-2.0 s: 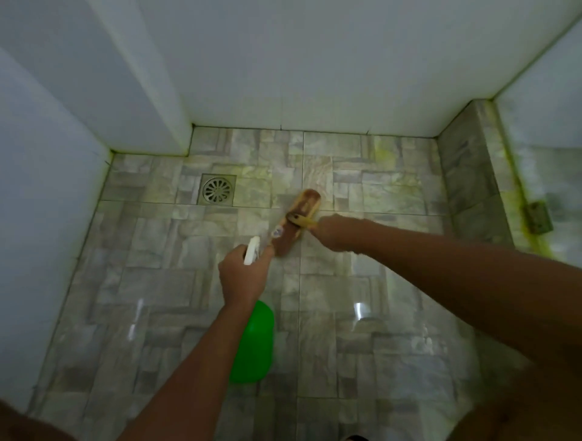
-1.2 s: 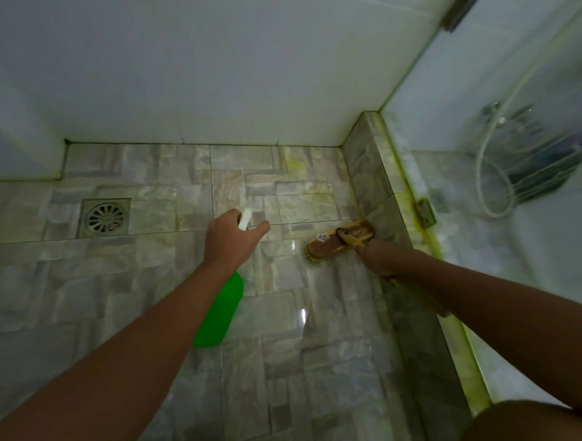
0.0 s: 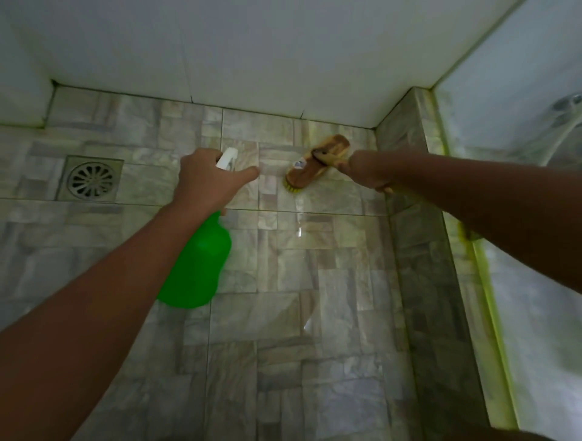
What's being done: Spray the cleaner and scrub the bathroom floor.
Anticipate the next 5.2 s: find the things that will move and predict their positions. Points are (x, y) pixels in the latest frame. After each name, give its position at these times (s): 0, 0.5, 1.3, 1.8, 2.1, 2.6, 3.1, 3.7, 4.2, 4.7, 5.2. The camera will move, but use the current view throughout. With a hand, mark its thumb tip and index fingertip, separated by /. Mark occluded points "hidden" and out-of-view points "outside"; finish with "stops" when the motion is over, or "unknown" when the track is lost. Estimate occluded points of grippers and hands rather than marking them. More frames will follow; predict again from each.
green spray bottle: (202, 250) (173, 269) (229, 264) (241, 258) (238, 255) (218, 251) (204, 264) (152, 300) (108, 322) (69, 356) (36, 356)
wooden scrub brush: (325, 159) (241, 131) (353, 201) (371, 251) (365, 235) (327, 159) (330, 136) (300, 179) (202, 175) (130, 173) (128, 176)
left hand: (260, 167)/(228, 180) (221, 177)/(185, 195) (300, 199)/(265, 201) (316, 197)/(288, 200) (313, 190)/(284, 195) (285, 170)/(249, 187) (246, 176)/(220, 189) (182, 194)/(156, 217) (128, 204)/(100, 237) (99, 233)/(52, 264) (60, 227)/(19, 262)
right hand: (338, 165)/(338, 164) (260, 130)/(257, 132) (356, 210)/(359, 237) (380, 265)/(384, 293) (370, 245)/(377, 272) (343, 176)/(339, 179) (332, 158)/(338, 141) (309, 183)/(335, 192) (218, 182)/(251, 190) (138, 185)/(173, 193) (128, 181)/(152, 190)

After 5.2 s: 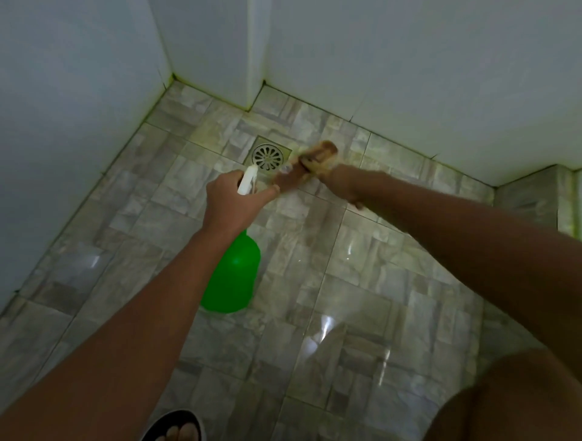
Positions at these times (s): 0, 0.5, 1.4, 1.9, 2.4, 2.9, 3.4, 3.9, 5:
green spray bottle: (236, 264) (222, 272) (223, 267) (208, 275) (180, 269) (168, 258) (160, 247) (155, 255) (155, 247)
wooden scrub brush: (311, 166) (318, 190) (344, 169) (312, 182) (280, 197) (272, 198) (262, 195) stops
left hand: (277, 187)/(247, 201) (264, 195)/(235, 209) (260, 189)/(233, 202) (226, 185)/(205, 207) (195, 177)/(181, 201) (178, 162)/(163, 187) (165, 153)/(147, 179) (156, 157)/(150, 178) (157, 140)/(149, 171)
right hand: (313, 169)/(319, 181) (327, 197)/(345, 215) (353, 177)/(356, 193) (318, 191)/(326, 213) (286, 209)/(298, 228) (278, 210)/(290, 230) (268, 207)/(280, 227) stops

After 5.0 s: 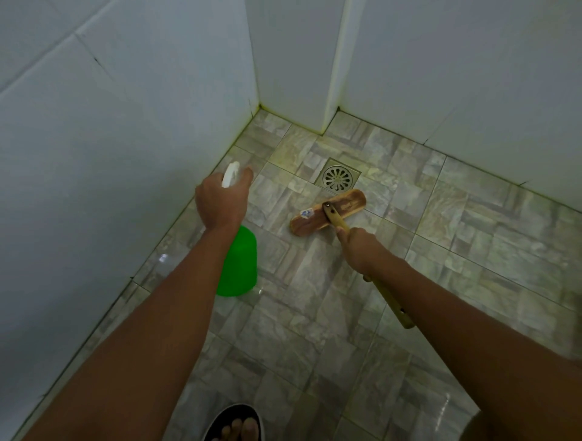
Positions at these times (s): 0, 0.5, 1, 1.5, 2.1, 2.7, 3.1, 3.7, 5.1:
green spray bottle: (239, 255) (235, 254) (212, 252) (217, 254) (218, 264) (216, 285) (237, 295) (260, 290) (287, 282)
wooden scrub brush: (333, 215) (332, 215) (319, 184) (253, 127) (254, 133) (254, 166) (320, 216) (347, 250) (381, 197)
left hand: (251, 164)/(240, 188) (252, 170)/(237, 190) (236, 170)/(223, 191) (237, 176)/(217, 192) (243, 185)/(227, 199) (236, 205)/(232, 219) (270, 216)/(259, 228) (301, 219)/(280, 232) (338, 215)/(314, 224)
right hand: (339, 227)/(348, 244) (337, 226)/(347, 244) (328, 197)/(339, 213) (273, 135)/(251, 117) (270, 145)/(263, 130) (268, 171)/(279, 180) (333, 224)/(343, 231) (349, 275)/(344, 282) (385, 207)/(385, 220)

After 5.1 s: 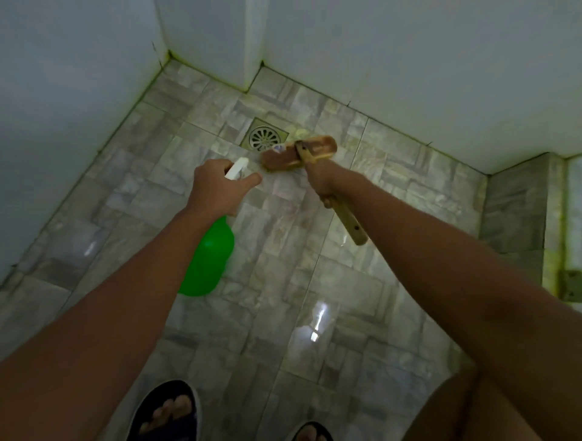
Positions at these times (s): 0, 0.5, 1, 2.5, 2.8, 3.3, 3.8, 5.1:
green spray bottle: (212, 248) (223, 246) (223, 246) (219, 243) (212, 245) (196, 242) (142, 252) (119, 267)
wooden scrub brush: (305, 155) (317, 179) (312, 169) (331, 127) (280, 94) (262, 100) (212, 106) (166, 145)
left hand: (261, 173)/(238, 186) (265, 167)/(246, 182) (267, 166)/(247, 182) (252, 157)/(232, 176) (246, 162)/(221, 179) (225, 158)/(199, 175) (149, 152)/(136, 180) (129, 165)/(125, 190)
right hand: (309, 165)/(310, 178) (322, 185)/(330, 206) (318, 179)/(324, 199) (333, 153)/(335, 145) (289, 127)/(285, 127) (276, 122)/(273, 121) (227, 108)/(241, 125) (178, 153)/(192, 160)

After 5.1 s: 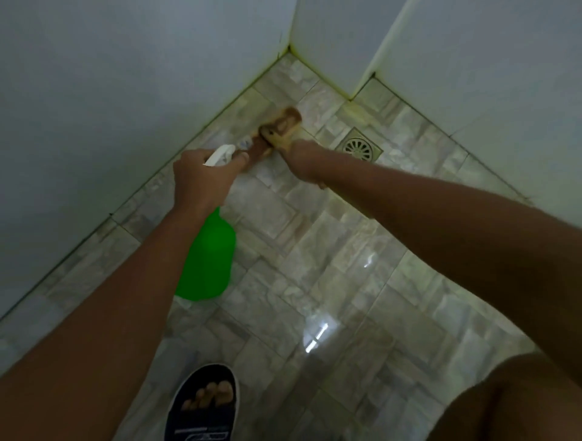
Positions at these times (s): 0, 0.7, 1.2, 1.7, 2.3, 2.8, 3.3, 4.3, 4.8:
green spray bottle: (210, 246) (309, 290) (332, 298) (340, 279) (308, 262) (307, 265) (335, 274) (326, 267) (364, 276)
wooden scrub brush: (272, 137) (438, 259) (451, 322) (445, 284) (413, 243) (412, 179) (449, 280) (395, 160) (441, 270)
left hand: (248, 151)/(231, 173) (385, 234)/(354, 241) (409, 249)/(385, 254) (409, 217)/(383, 228) (366, 201)/(344, 206) (372, 210)/(349, 210) (407, 219)/(384, 224) (377, 201)/(354, 204) (420, 227)/(403, 221)
right hand: (282, 147)/(288, 157) (447, 272)/(441, 296) (463, 342)/(452, 342) (459, 299)/(447, 297) (428, 263)/(419, 264) (414, 197)/(407, 213) (453, 288)/(442, 315) (403, 176)/(398, 178) (443, 274)/(430, 302)

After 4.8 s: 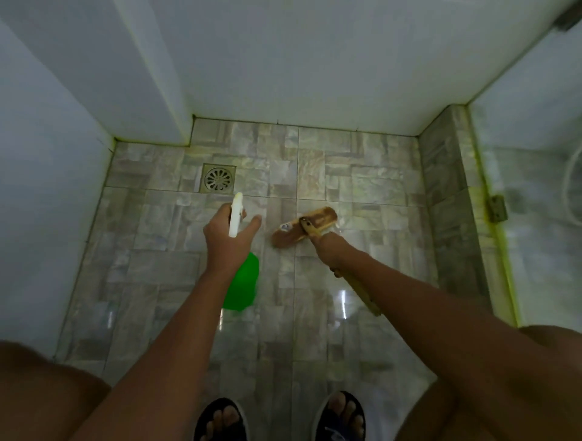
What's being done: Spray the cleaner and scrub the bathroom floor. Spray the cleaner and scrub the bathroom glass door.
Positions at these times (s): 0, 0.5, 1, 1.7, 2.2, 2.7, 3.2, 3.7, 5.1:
green spray bottle: (244, 275) (363, 193) hidden hidden hidden hidden hidden hidden hidden
wooden scrub brush: (309, 228) (524, 111) hidden hidden hidden hidden hidden hidden hidden
left hand: (259, 219)/(245, 223) (422, 60)/(384, 68) unknown
right hand: (310, 231)/(318, 253) (527, 137)/(491, 195) unknown

